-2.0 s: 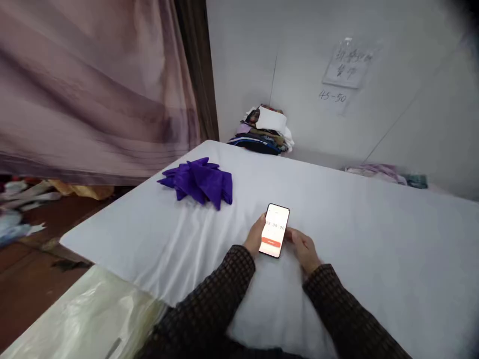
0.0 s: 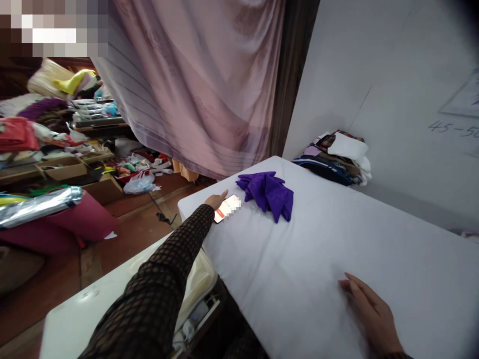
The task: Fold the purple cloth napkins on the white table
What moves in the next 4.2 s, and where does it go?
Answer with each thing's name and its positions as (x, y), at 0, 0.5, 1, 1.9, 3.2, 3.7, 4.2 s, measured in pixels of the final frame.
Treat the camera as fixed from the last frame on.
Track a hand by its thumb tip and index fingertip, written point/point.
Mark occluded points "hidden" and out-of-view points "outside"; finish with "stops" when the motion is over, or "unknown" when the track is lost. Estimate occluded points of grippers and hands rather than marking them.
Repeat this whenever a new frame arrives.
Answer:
purple cloth napkin: (274, 195) (274, 195) (276, 199) (363, 283) (352, 309) (404, 341) (425, 307)
left hand: (227, 191)/(225, 201) (230, 194)/(225, 205) (273, 191)/(266, 191) (357, 310)/(358, 292) (337, 287)/(335, 285) (334, 279)/(327, 284) unknown

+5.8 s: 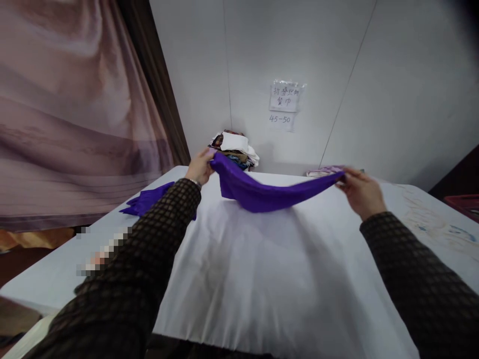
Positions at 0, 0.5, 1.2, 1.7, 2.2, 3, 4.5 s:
purple cloth napkin: (269, 194) (278, 214) (270, 253) (269, 243) (270, 220) (271, 215) (263, 249)
right hand: (344, 176)/(343, 172) (380, 254)/(374, 242) (360, 312)/(346, 297) (364, 294)/(355, 282) (323, 213)/(323, 216) (311, 201)/(311, 203) (307, 289)/(291, 267)

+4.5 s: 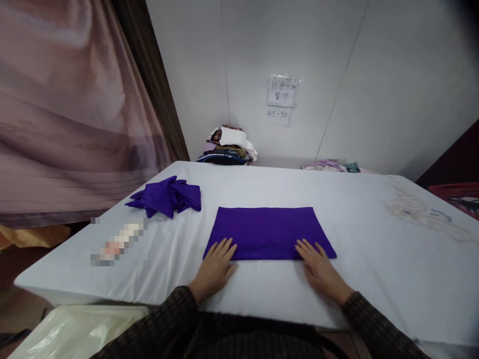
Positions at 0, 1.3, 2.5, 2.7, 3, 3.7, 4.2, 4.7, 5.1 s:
left hand: (234, 264)/(239, 248) (263, 278)/(259, 250) (241, 233)/(234, 221) (240, 233)/(234, 221) (241, 223)/(235, 214) (223, 206)/(220, 202) (222, 203)/(220, 205) (223, 207)/(222, 207) (224, 208)/(222, 208)
right hand: (307, 266)/(292, 248) (288, 263)/(287, 244) (257, 225)/(260, 215) (297, 215)/(304, 209) (279, 230)/(280, 216) (312, 210)/(311, 211) (316, 207)/(315, 209) (313, 211)/(312, 213) (310, 209)/(308, 210)

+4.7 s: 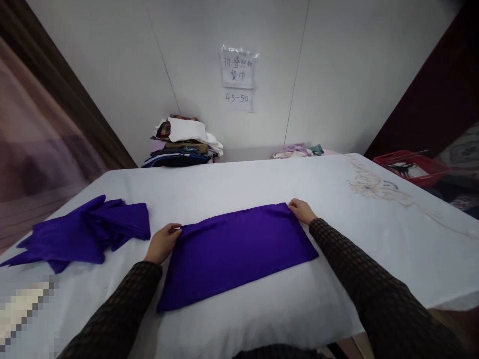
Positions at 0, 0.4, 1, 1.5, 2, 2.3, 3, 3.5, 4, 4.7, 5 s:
purple cloth napkin: (238, 252) (238, 252) (237, 244) (227, 233) (252, 275) (250, 263) (243, 267) (243, 267) (243, 267) (238, 250) (236, 257)
left hand: (183, 229)/(182, 227) (185, 227)/(183, 226) (179, 218)/(172, 218) (127, 203)/(126, 204) (150, 219)/(149, 222) (184, 232)/(184, 233) (220, 265)/(212, 246) (226, 257)/(218, 240) (210, 284)/(210, 256) (164, 294)/(179, 274) (128, 258)/(138, 240)
right hand: (290, 206)/(289, 209) (286, 205)/(284, 206) (291, 195)/(291, 197) (317, 177)/(316, 175) (321, 194)/(317, 188) (290, 211)/(288, 210) (233, 264)/(229, 244) (270, 246)/(268, 228) (290, 266)/(283, 245) (311, 265)/(293, 253) (327, 220)/(318, 210)

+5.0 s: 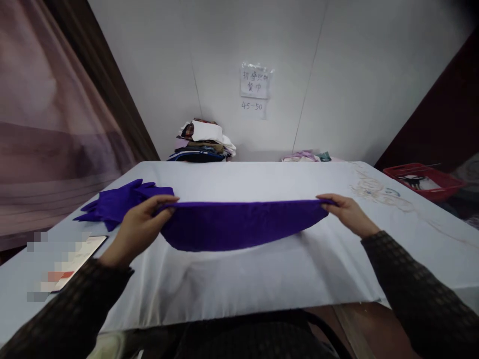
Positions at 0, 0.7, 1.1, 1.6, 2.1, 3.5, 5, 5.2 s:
purple cloth napkin: (245, 223) (250, 231) (250, 231) (250, 231) (249, 231) (267, 224) (273, 220) (274, 220)
left hand: (175, 210)/(179, 202) (233, 220)/(230, 210) (234, 219)/(229, 209) (210, 209)/(211, 204) (204, 211)/(204, 211) (239, 192)/(237, 185) (246, 203)/(246, 198) (246, 202)/(245, 198)
right hand: (321, 207)/(314, 201) (236, 222)/(236, 210) (283, 203)/(287, 198) (294, 223)/(294, 212) (306, 227)/(302, 221) (244, 223)/(251, 207) (298, 216)/(296, 204) (300, 215)/(298, 206)

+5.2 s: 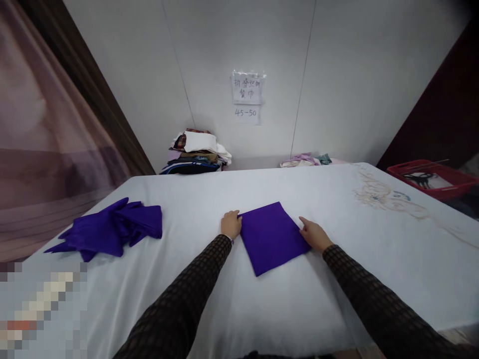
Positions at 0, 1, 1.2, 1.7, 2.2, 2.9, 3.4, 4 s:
purple cloth napkin: (272, 236) (235, 269) (230, 271) stops
left hand: (240, 217)/(240, 212) (196, 307)/(196, 288) (192, 299)/(191, 283) (213, 267)/(209, 253) (202, 250)/(200, 239) (203, 250)/(202, 239) (204, 250)/(206, 243) (202, 243)/(200, 235)
right hand: (301, 230)/(299, 218) (220, 326)/(213, 288) (229, 300)/(225, 269) (253, 236)/(255, 225) (258, 229)/(258, 230) (252, 231)/(252, 223) (235, 254)/(238, 235) (232, 294)/(229, 263)

